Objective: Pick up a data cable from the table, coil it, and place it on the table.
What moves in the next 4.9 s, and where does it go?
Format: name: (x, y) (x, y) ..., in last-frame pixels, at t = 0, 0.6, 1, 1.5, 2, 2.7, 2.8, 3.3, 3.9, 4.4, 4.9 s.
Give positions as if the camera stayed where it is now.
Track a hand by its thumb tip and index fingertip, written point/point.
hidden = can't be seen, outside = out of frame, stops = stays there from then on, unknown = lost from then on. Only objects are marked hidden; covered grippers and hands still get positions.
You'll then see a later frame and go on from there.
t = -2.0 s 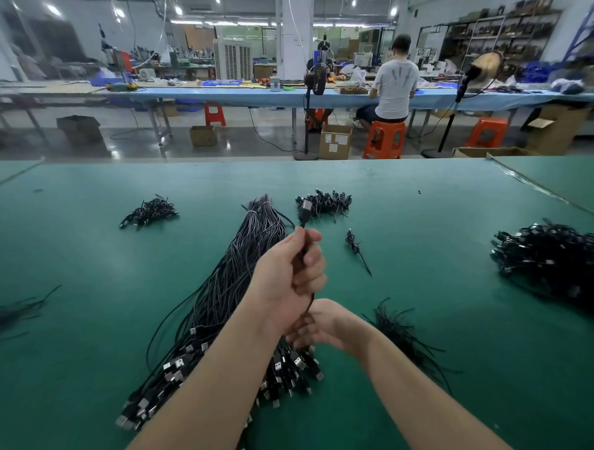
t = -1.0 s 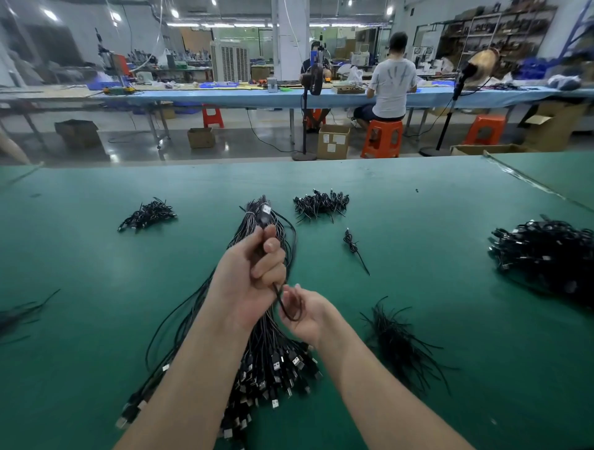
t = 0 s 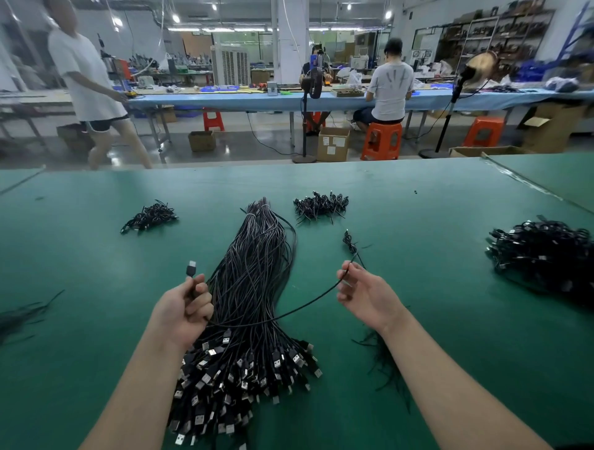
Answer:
black USB data cable: (265, 321) (278, 342) (271, 337) (284, 296) (275, 303) (267, 304) (264, 300) (258, 298) (277, 318) (270, 306) (250, 289)
left hand: (195, 278)/(203, 280) (222, 282)/(234, 285) (241, 256)/(256, 263) (285, 294)/(303, 305) (261, 282)/(279, 280) (256, 285)/(273, 283) (254, 284)/(272, 283) (240, 268)/(261, 265) (276, 301)/(292, 307) (258, 286)/(273, 283) (242, 264)/(258, 260)
right hand: (345, 267)/(343, 269) (316, 283)/(323, 268) (261, 318)/(261, 340) (293, 289)/(293, 301) (274, 283)/(270, 294) (273, 288)/(273, 306) (270, 295)/(275, 313) (280, 311)/(279, 319) (289, 287)/(292, 288) (272, 283)/(270, 292) (277, 297)/(277, 308)

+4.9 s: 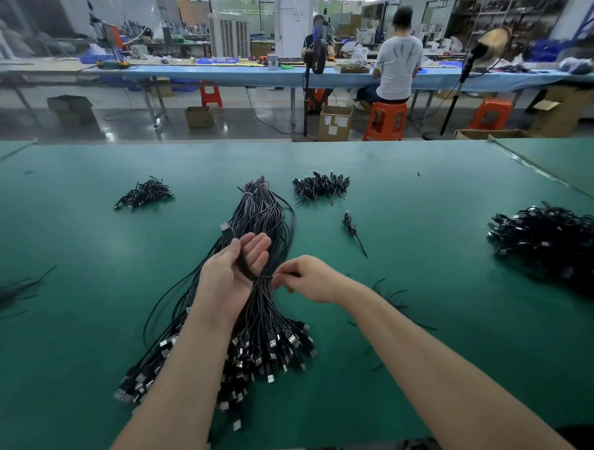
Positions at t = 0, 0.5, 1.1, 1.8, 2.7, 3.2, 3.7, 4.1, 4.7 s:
black USB data cable: (246, 269) (274, 299) (261, 273) (270, 276) (277, 281) (283, 284) (285, 285) (285, 291) (288, 284)
left hand: (237, 243)/(255, 239) (282, 281)/(297, 290) (249, 250)/(268, 248) (262, 252)/(279, 254) (262, 266)/(273, 277) (271, 272)/(289, 279) (272, 272)/(285, 281) (279, 280)/(291, 288) (294, 278)/(288, 283)
right hand: (274, 277)/(274, 289) (284, 255)/(292, 271) (275, 286)/(278, 300) (277, 292)/(275, 290) (282, 303)/(288, 300) (279, 277)/(275, 274) (278, 293)/(277, 292) (285, 302)/(286, 291) (287, 294)/(280, 300)

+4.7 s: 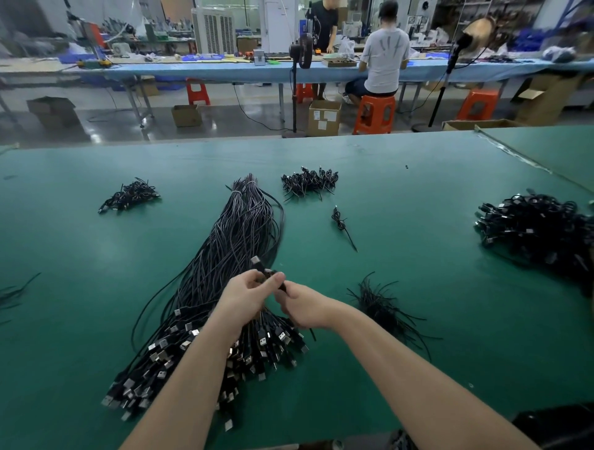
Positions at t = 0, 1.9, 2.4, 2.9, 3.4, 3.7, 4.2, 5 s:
black USB data cable: (277, 282) hidden hidden (304, 279) (285, 281) (285, 279) (283, 280) (279, 277)
left hand: (282, 275)/(277, 280) (347, 302)/(354, 306) (348, 296)/(348, 299) (302, 280)/(303, 272) (281, 287)/(291, 283) (280, 286)/(287, 288) (279, 288)/(283, 283) (277, 284)/(277, 290)

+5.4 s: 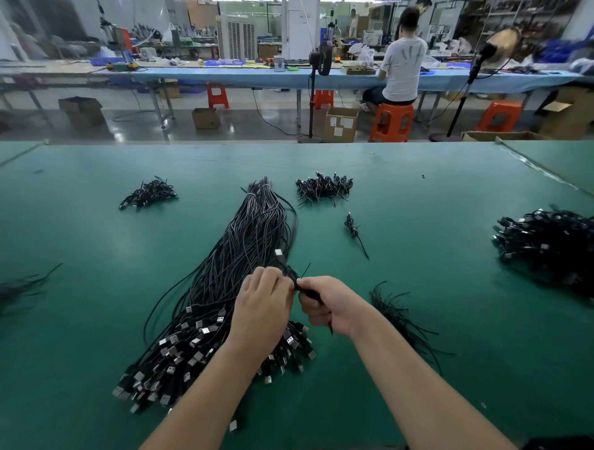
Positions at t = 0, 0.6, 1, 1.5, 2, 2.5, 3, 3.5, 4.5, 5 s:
black USB data cable: (300, 287) (293, 290) (290, 289) (291, 285) (299, 283) (293, 271) (296, 270) (302, 278) (305, 293) (294, 280)
left hand: (289, 287)/(285, 286) (294, 290)/(295, 290) (304, 288)/(301, 293) (306, 285)/(296, 286) (295, 282)/(295, 284) (300, 275)/(310, 281) (290, 278)/(297, 273) (294, 281)/(299, 280) (298, 295)/(298, 294) (290, 285)/(295, 288)
right hand: (298, 283)/(310, 297) (298, 289)/(298, 304) (310, 293)/(309, 305) (311, 293)/(304, 294) (307, 289)/(299, 290) (309, 292)/(299, 261) (302, 281)/(299, 255) (299, 276)/(297, 278) (300, 288)/(295, 297) (298, 284)/(289, 273)

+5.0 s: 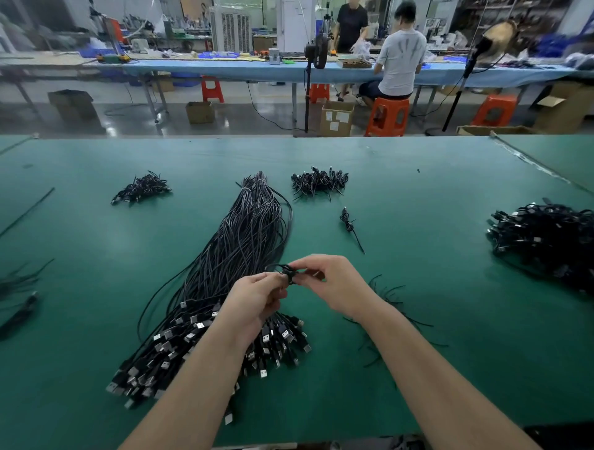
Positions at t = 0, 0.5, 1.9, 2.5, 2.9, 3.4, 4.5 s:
black USB data cable: (290, 274) (292, 274) (294, 268) (295, 277) (293, 272) (292, 270) (304, 293)
black twist tie: (289, 277) (288, 268) (288, 268) (288, 278) (287, 276) (287, 265) (295, 286)
left hand: (285, 279)/(290, 281) (285, 270)/(288, 273) (287, 272)/(289, 276) (288, 281)/(287, 287) (283, 281)/(285, 286) (282, 267)/(284, 270) (287, 290)/(288, 291)
right hand: (294, 278)/(284, 267) (290, 265)/(290, 274) (288, 260)/(290, 253) (297, 283)/(284, 275) (292, 279)/(283, 273) (288, 262)/(291, 282) (294, 281)/(299, 303)

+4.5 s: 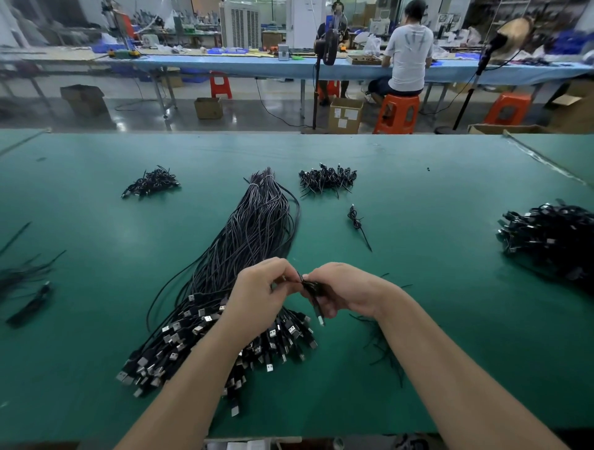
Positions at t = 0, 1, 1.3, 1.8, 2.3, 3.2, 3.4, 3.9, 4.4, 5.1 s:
black USB data cable: (312, 289) (313, 283) (292, 272) (314, 283) (291, 272) (304, 277) (309, 280) (310, 275) (315, 286) (303, 282)
black twist tie: (303, 281) (304, 275) (291, 272) (303, 279) (290, 270) (300, 273) (304, 275) (296, 277) stops
left hand: (295, 285)/(296, 286) (297, 278)/(298, 282) (287, 274)/(289, 280) (293, 277)/(297, 279) (286, 272)/(290, 277) (291, 277)/(295, 276) (294, 278)/(298, 278) (295, 279)/(295, 286) (304, 278)/(297, 286) (294, 282)/(292, 286)
right hand: (302, 277)/(306, 298) (301, 267)/(312, 293) (305, 275)/(295, 260) (297, 270)/(299, 271) (295, 274)/(288, 263) (298, 265)/(298, 279) (298, 267)/(304, 284) (298, 281)/(294, 276) (297, 268)/(306, 270) (299, 274)/(314, 297)

